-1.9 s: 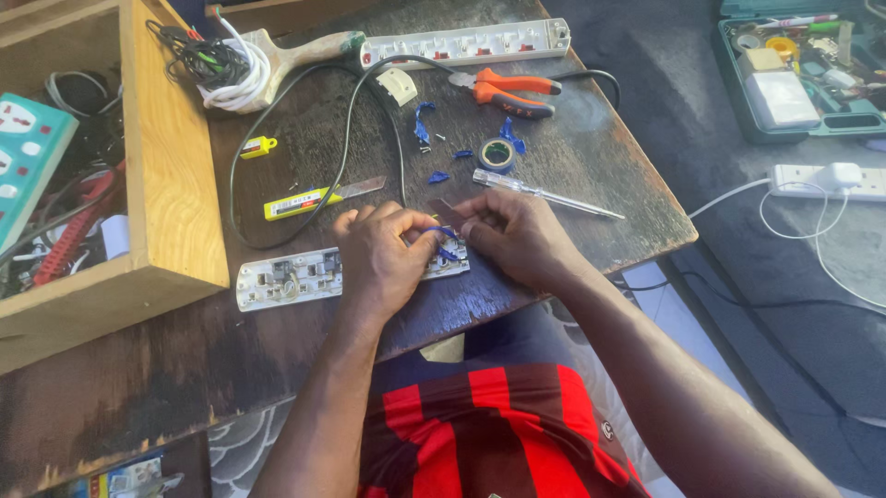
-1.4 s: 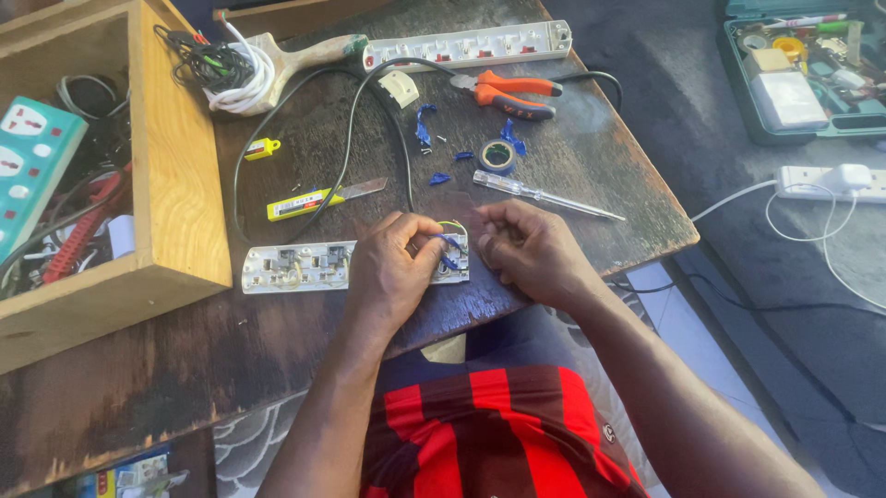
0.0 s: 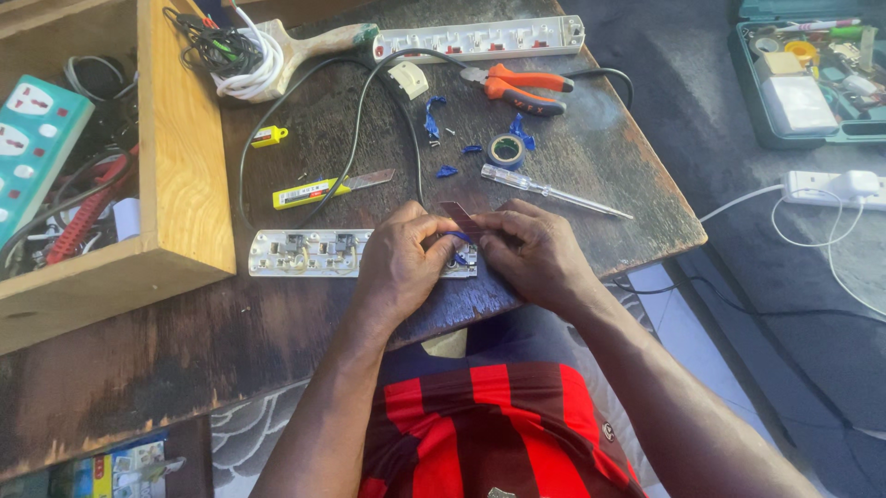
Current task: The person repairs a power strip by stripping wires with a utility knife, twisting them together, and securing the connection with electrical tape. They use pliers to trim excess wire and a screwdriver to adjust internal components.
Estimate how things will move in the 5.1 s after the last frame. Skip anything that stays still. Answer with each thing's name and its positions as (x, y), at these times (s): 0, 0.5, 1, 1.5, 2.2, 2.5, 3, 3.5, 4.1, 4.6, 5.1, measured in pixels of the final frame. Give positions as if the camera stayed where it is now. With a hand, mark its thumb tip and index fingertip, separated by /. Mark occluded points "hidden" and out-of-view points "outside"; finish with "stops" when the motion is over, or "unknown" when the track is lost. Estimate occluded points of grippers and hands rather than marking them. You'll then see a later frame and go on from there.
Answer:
loose metal utility blade: (461, 217) (463, 220) (476, 225) (464, 222) (455, 219) (468, 205) (478, 231) (472, 235) (477, 224) (467, 233) (467, 233)
right hand: (487, 245)/(475, 220) (485, 244)/(474, 224) (488, 233)/(486, 224) (487, 244)/(482, 228) (479, 238)/(474, 222) (489, 228)/(486, 217) (498, 250)/(493, 228) (489, 261)/(486, 235) (484, 243)/(485, 211) (479, 252)/(477, 225) (479, 249)/(475, 224)

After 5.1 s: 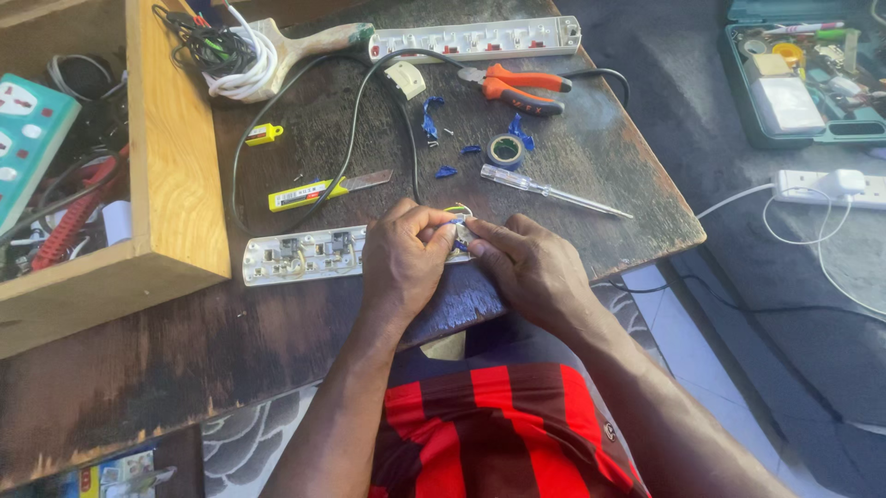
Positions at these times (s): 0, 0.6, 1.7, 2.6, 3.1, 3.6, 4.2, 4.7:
loose metal utility blade: (464, 232) (468, 219) (463, 213) (460, 217) (464, 229) stops
left hand: (454, 229)/(450, 224) (454, 231)/(453, 224) (446, 223)/(450, 208) (444, 217)/(444, 208) (438, 212)/(440, 207) (441, 221)/(441, 210) stops
right hand: (476, 248)/(471, 223) (480, 229)/(479, 210) (476, 226)/(467, 206) (478, 237)/(464, 204) (480, 253)/(469, 224) (475, 239)/(472, 217) stops

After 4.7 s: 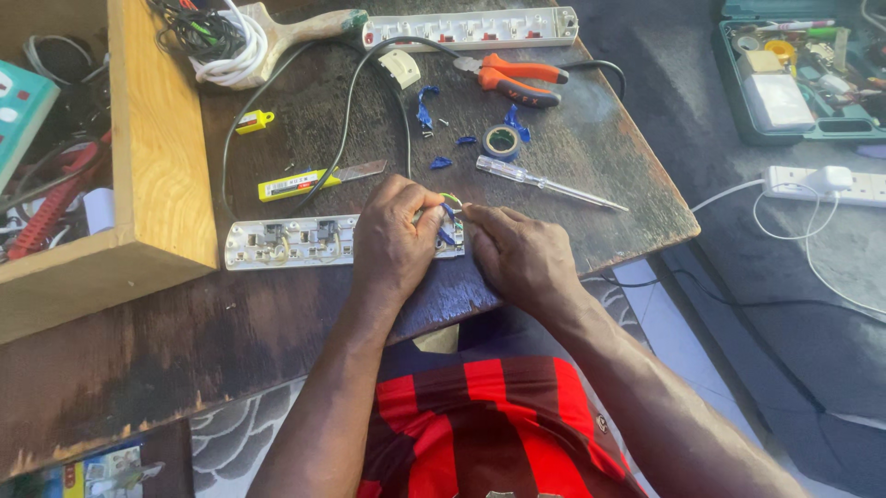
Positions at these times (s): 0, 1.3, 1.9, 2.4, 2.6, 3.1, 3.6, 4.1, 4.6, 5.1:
loose metal utility blade: (462, 213) (469, 206) (459, 204) (465, 188) (465, 190) (451, 192) (445, 189) (452, 186) stops
left hand: (441, 208)/(438, 202) (443, 221)/(428, 225) (443, 216)/(434, 217) (441, 215)/(435, 209) (441, 217)/(437, 214) (441, 218)/(435, 221) (447, 218)/(437, 219) (445, 222)/(441, 224) (445, 219)/(437, 217) (441, 214)/(435, 206)
right hand: (470, 232)/(466, 207) (456, 222)/(460, 199) (455, 219)/(463, 211) (466, 213)/(459, 206) (462, 224)/(463, 215) (454, 208)/(471, 207) (452, 210)/(455, 190) (456, 210)/(452, 200) (454, 209)/(456, 209) (454, 213)/(448, 205)

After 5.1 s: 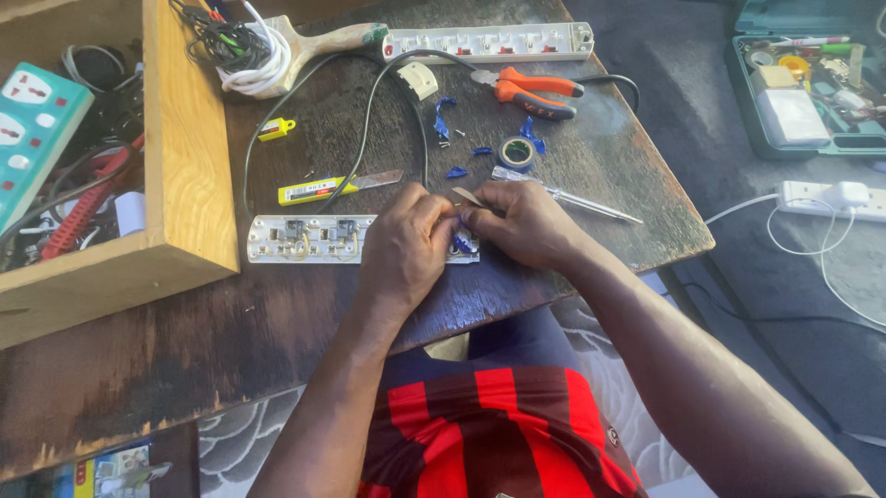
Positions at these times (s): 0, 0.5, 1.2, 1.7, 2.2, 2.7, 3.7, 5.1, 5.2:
loose metal utility blade: (468, 195) (465, 191) (483, 227) (471, 224) (472, 228) (495, 214) (468, 222) (484, 215) (483, 208)
right hand: (469, 219)/(463, 212) (469, 215)/(476, 214) (499, 244)/(498, 235) (486, 241)/(478, 229) (485, 241)/(481, 231) (505, 228)/(493, 200) (472, 240)/(472, 207) (495, 234)/(493, 210) (496, 226)/(497, 207)

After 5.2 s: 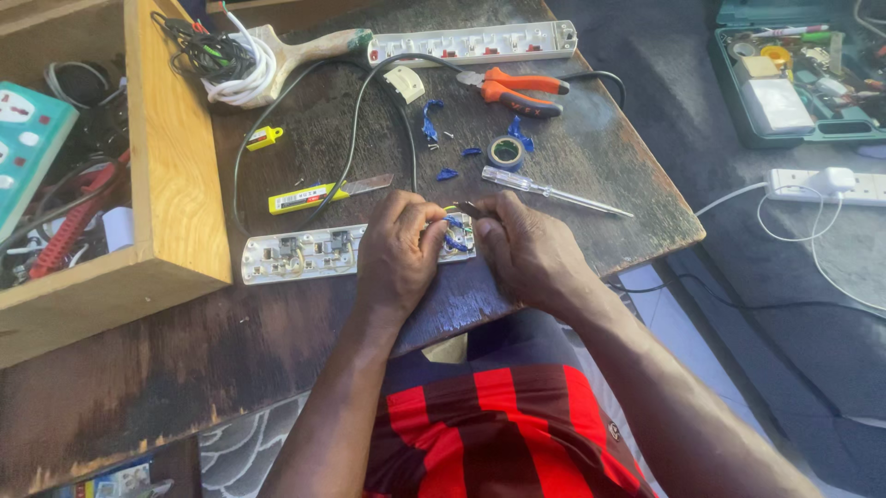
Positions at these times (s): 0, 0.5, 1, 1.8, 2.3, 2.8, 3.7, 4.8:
loose metal utility blade: (472, 210) (468, 202) (461, 203) (510, 202) (470, 220) (461, 221) (461, 228) (486, 219)
right hand: (485, 227)/(487, 209) (461, 225)/(455, 213) (458, 220)/(458, 205) (502, 223)/(493, 216) (483, 224)/(484, 217) (475, 231)/(473, 220) (474, 242)/(459, 225) (474, 230)/(479, 220)

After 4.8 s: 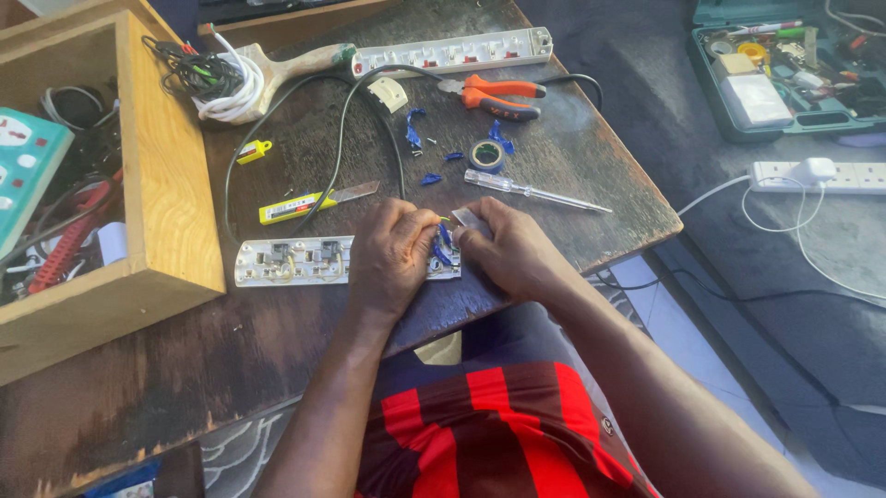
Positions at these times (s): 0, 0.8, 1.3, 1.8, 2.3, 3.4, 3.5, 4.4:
loose metal utility blade: (469, 220) (458, 204) (470, 218) (469, 224) (463, 223) (483, 223) (480, 222) (464, 224)
left hand: (438, 226)/(434, 216) (437, 232)/(433, 219) (433, 229)/(427, 222) (431, 229)/(430, 222) (434, 226)/(428, 221) (449, 222)/(456, 209) (451, 222)/(454, 208) (452, 218)/(448, 209)
right hand: (458, 231)/(464, 221) (454, 218)/(463, 223) (469, 229)/(469, 224) (451, 244)/(473, 234) (466, 237)/(473, 233) (498, 234)/(491, 218) (493, 233)/(493, 218) (472, 235)/(468, 217)

